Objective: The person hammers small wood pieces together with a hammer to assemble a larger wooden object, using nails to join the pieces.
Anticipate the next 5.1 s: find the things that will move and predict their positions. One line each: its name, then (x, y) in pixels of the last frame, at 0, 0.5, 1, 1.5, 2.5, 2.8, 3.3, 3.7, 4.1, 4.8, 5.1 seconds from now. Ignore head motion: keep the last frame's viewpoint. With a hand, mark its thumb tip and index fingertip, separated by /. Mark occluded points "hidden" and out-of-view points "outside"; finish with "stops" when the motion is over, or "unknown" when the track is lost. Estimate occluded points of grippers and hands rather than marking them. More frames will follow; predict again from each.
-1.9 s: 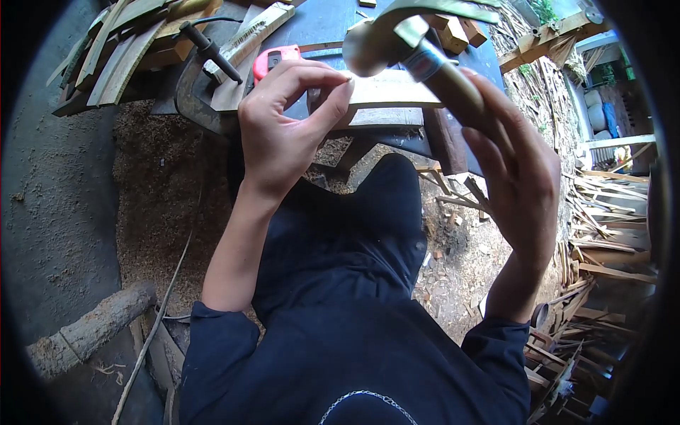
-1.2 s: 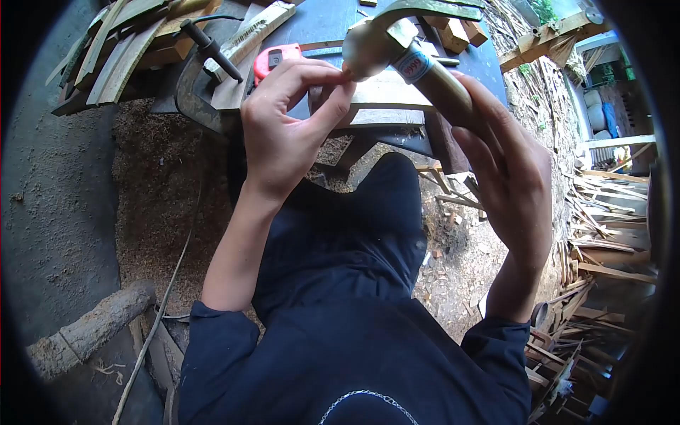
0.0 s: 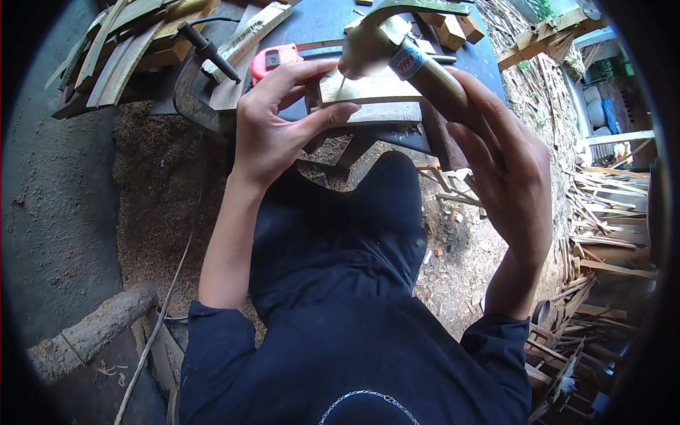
claw hammer with wooden handle: (422, 73) (515, 72) (475, 67) (488, 51) (552, 57) (530, 58) (488, 55) (431, 76) (547, 67) (429, 77) (599, 81)
left hand: (347, 113)/(332, 66) (349, 109)/(337, 66) (342, 109)/(329, 66) (347, 113)/(329, 67) (339, 107)/(299, 87) (339, 108)/(298, 89) stops
right hand: (457, 130)/(450, 77) (517, 110)/(523, 64) (498, 125)/(501, 76) (499, 100)/(513, 42) (550, 109)/(565, 53) (533, 114)/(558, 54) (508, 122)/(518, 65) (464, 132)/(456, 72) (533, 115)/(549, 65) (472, 129)/(475, 73) (567, 108)/(584, 66)

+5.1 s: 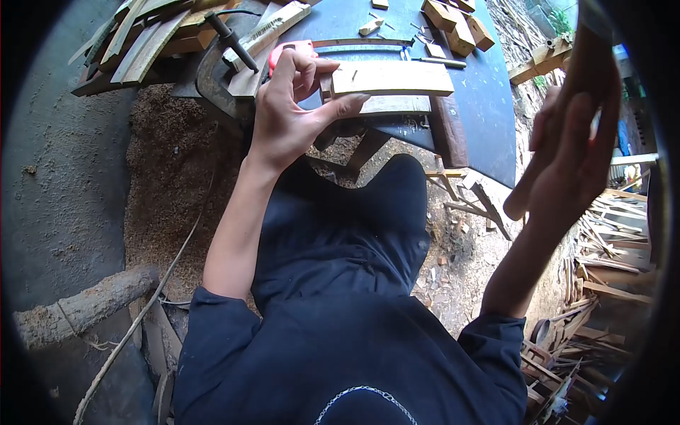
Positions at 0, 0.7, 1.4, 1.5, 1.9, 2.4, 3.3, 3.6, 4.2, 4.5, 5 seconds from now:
claw hammer with wooden handle: (588, 69) (426, 64) (494, 53) (567, 63) (477, 50) (469, 55) (462, 51) (533, 52) (582, 62) (465, 56) (436, 64)
left hand: (348, 96)/(314, 81) (362, 100)/(316, 80) (365, 100)/(317, 80) (365, 99)/(317, 80) (367, 100)/(319, 80) (367, 100)/(317, 80) (371, 99)/(317, 76) stops
right hand: (557, 96)/(573, 57) (464, 111)/(465, 58) (500, 115)/(514, 64) (551, 107)/(567, 65) (492, 111)/(506, 59) (483, 114)/(487, 64) (481, 115)/(484, 66) (524, 108)/(546, 59) (566, 97)/(584, 56) (482, 116)/(492, 60) (464, 116)/(464, 60)

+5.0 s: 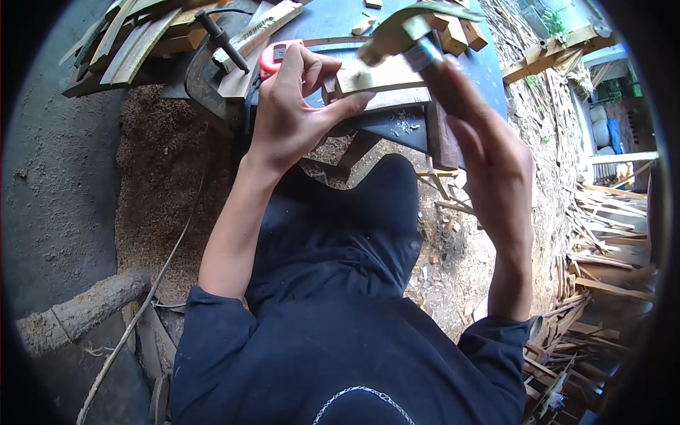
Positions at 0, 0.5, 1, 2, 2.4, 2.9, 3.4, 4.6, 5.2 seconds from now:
claw hammer with wooden handle: (432, 67) (420, 75) (422, 70) (443, 69) (424, 75) (435, 73) (429, 77) (473, 69) (542, 64)
left hand: (365, 98)/(316, 78) (365, 99)/(316, 80) (366, 100)/(318, 81) (367, 98)/(321, 80) (370, 97)/(324, 77) (373, 99)/(325, 77) (377, 105)/(342, 58) (375, 102)/(362, 62) (372, 102)/(362, 60)
right hand: (460, 120)/(461, 63) (457, 132)/(446, 83) (454, 121)/(453, 67) (465, 126)/(458, 77) (453, 129)/(443, 81) (455, 126)/(453, 71) (463, 130)/(448, 81) (488, 120)/(489, 69) (536, 113)/(546, 62)

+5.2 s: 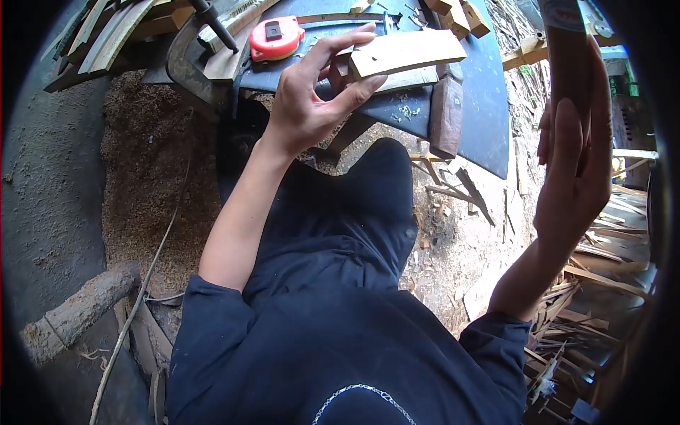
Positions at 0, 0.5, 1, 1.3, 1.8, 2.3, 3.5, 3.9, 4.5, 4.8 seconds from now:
claw hammer with wooden handle: (568, 64) (567, 62) (537, 58) (544, 57) (587, 76) (582, 76) (543, 94) (533, 124) (501, 121) (510, 131)
pale curved wood slat with block: (403, 53) (402, 54) (402, 52) (403, 52) (404, 54) (406, 52) (415, 53) (409, 46) outside outside
left hand: (377, 85)/(368, 38) (376, 82)/(367, 38) (378, 80)/(369, 37) (374, 84)/(368, 39) (376, 83)/(371, 40) (374, 83)/(369, 39) (385, 84)/(378, 38) (390, 83)/(365, 24) outside outside/(332, 1)
right hand: (559, 112)/(573, 62) (551, 114)/(570, 67) (513, 110)/(525, 57) (541, 105)/(559, 57) (565, 113)/(590, 77) (539, 122)/(560, 76) (538, 134)/(561, 93) (530, 145)/(542, 123) (500, 137)/(509, 114) (505, 125)/(518, 99)

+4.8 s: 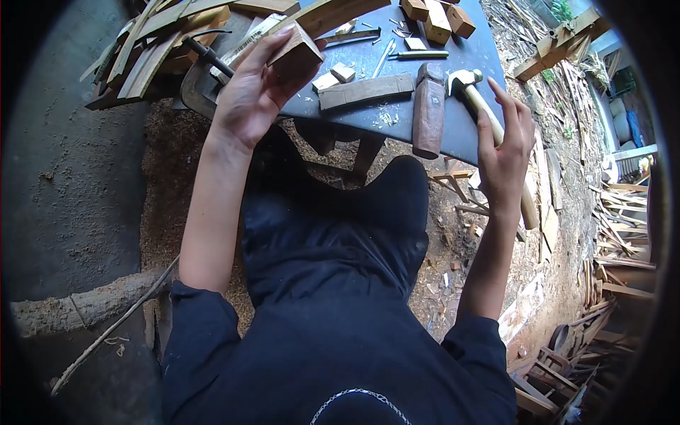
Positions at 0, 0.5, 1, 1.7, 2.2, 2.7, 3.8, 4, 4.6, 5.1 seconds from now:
claw hammer with wooden handle: (483, 117) (489, 130) stops
pale curved wood slat with block: (313, 27) (295, 47) (287, 53) (302, 52) (282, 76) (296, 80) (322, 88) (323, 58) (348, 44) (345, 44)
grey weathered wood slat: (365, 92) (349, 96) (354, 97) (385, 63) (412, 65) (362, 84) (385, 111) (382, 99) (391, 80) (386, 81)
left hand: (279, 33)/(298, 33) (248, 56)/(289, 53) (231, 65)/(272, 59) (239, 44)/(279, 37) (274, 53)/(294, 47) (280, 57)/(307, 52) (360, 93)/(328, 69) (351, 48)/(339, 32) (351, 54)/(336, 22) (361, 59)/(316, 21)
right hand: (483, 113)/(490, 83) (374, 107)/(351, 77) (372, 117)/(353, 79) (329, 72)/(344, 17) (350, 73)/(395, 43) (375, 74)/(366, 58) (403, 91)/(372, 94) (402, 61)/(372, 69) (397, 71)/(394, 42) (387, 73)/(392, 38)

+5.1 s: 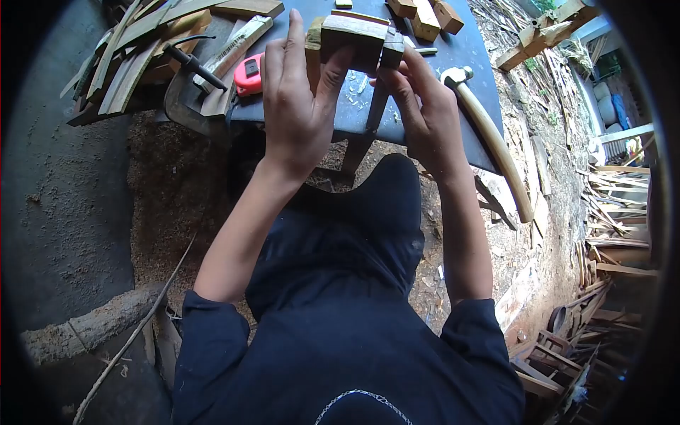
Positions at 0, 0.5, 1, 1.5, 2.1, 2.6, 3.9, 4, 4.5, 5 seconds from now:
claw hammer with wooden handle: (489, 130) (489, 130) (489, 130) (489, 130) (489, 130) (489, 130) (458, 85) (456, 82) (482, 81) (435, 36)
pale curved wood slat with block: (340, 48) (305, 58) (324, 83) (341, 111) (360, 92) (358, 91) (366, 92) stops
grey weathered wood slat: (382, 85) (351, 79) (343, 133) (354, 171) (366, 154) (358, 134) (346, 74) stops
left hand: (358, 64)/(307, 23) (381, 81)/(307, 32) (356, 152)/(332, 46) (356, 193)/(339, 57) (380, 174)/(340, 38) (360, 166)/(341, 71) (360, 92)/(335, 76) (358, 91)/(331, 74) (354, 87)/(324, 82) (358, 88)/(324, 82)
right hand: (383, 77)/(387, 40) (344, 104)/(365, 36) (352, 168)/(375, 30) (364, 196)/(352, 46) (383, 177)/(389, 46) (383, 135)/(380, 56) (415, 64)/(416, 36) (448, 90)/(457, 68) (484, 86)/(482, 81) (432, 55)/(429, 33)

